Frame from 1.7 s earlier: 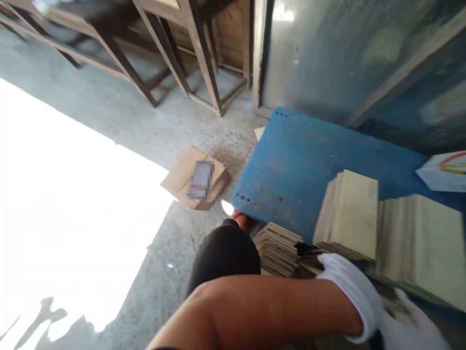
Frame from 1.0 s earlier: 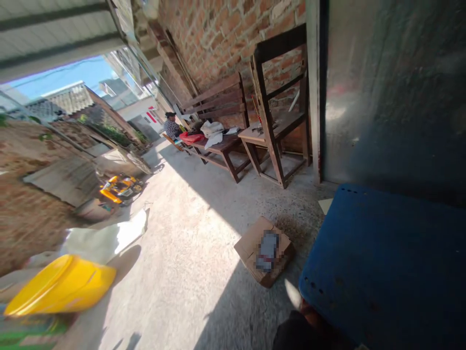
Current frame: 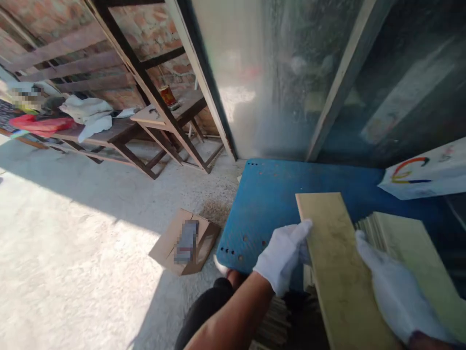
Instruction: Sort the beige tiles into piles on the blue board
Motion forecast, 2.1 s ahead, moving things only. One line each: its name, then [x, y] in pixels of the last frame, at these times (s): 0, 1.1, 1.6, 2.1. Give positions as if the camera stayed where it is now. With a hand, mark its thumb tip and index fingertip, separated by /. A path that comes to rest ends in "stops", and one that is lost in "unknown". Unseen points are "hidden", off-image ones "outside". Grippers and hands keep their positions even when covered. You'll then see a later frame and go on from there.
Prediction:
beige rectangular tile: [344, 272] [328, 250] [329, 245] [331, 242]
left hand: [316, 222]/[324, 243] [309, 233]/[315, 234] unknown

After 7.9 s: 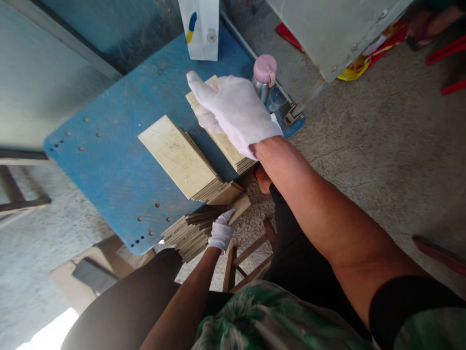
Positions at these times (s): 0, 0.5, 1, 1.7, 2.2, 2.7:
beige rectangular tile: [237, 209] [235, 207] [239, 215] [166, 171] [169, 158] [172, 156]
left hand: [235, 221]/[235, 210] [234, 212]/[234, 205] [239, 221]/[238, 213] [134, 157]/[145, 162] [144, 138]/[153, 148] [152, 141]/[157, 151]

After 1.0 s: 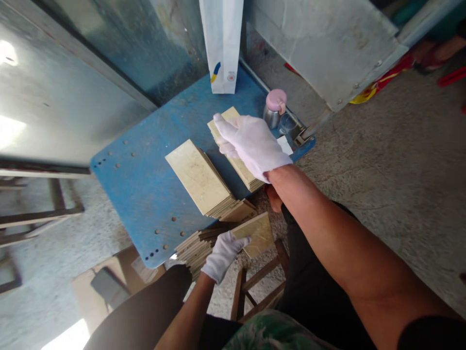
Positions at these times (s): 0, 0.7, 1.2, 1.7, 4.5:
beige rectangular tile: [253, 234] [192, 190] [193, 178] [195, 176] [192, 172]
left hand: [251, 240]/[250, 231] [164, 176]/[172, 179] [173, 159]/[179, 168] [178, 161]/[181, 169] [237, 232]/[226, 212]

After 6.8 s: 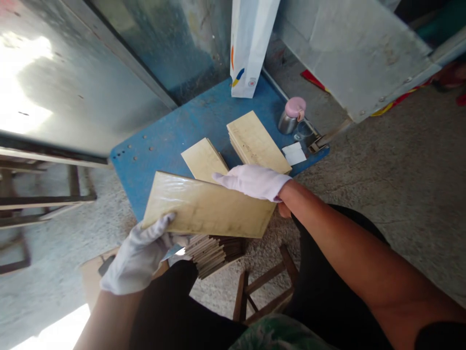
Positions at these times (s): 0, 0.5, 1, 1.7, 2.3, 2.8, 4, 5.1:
beige rectangular tile: [208, 206] [199, 188] [206, 181] [208, 170] [209, 172] stops
left hand: [178, 221]/[180, 213] [162, 180]/[173, 176] [192, 184]/[202, 180] [196, 174]/[200, 172] [199, 178]/[203, 181] [194, 185]/[195, 197] [247, 224]/[240, 206] [251, 231]/[250, 223]

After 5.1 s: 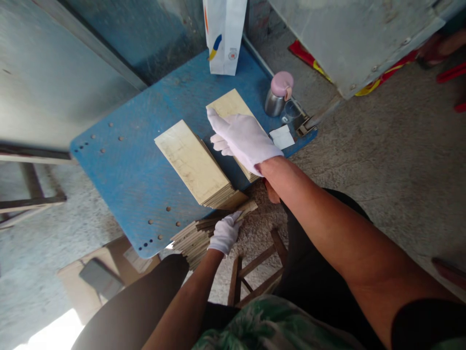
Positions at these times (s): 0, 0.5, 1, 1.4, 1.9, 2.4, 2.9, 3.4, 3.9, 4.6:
beige rectangular tile: [242, 212] [227, 214] [155, 196] [110, 204] [83, 236] [146, 194] [177, 173] [175, 177] stops
left hand: [241, 220]/[239, 212] [210, 216]/[209, 224] [127, 185]/[147, 196] [70, 197]/[113, 200] [6, 232]/[72, 238] [172, 265]/[170, 263] [164, 275]/[168, 267] [162, 270]/[167, 263] [149, 259]/[155, 251] unknown

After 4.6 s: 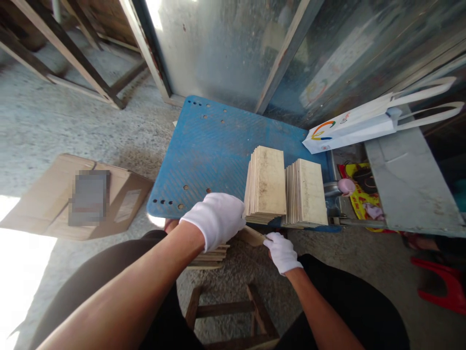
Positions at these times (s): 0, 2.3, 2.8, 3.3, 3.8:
beige rectangular tile: [252, 236] hidden [273, 178] [272, 178] [269, 179]

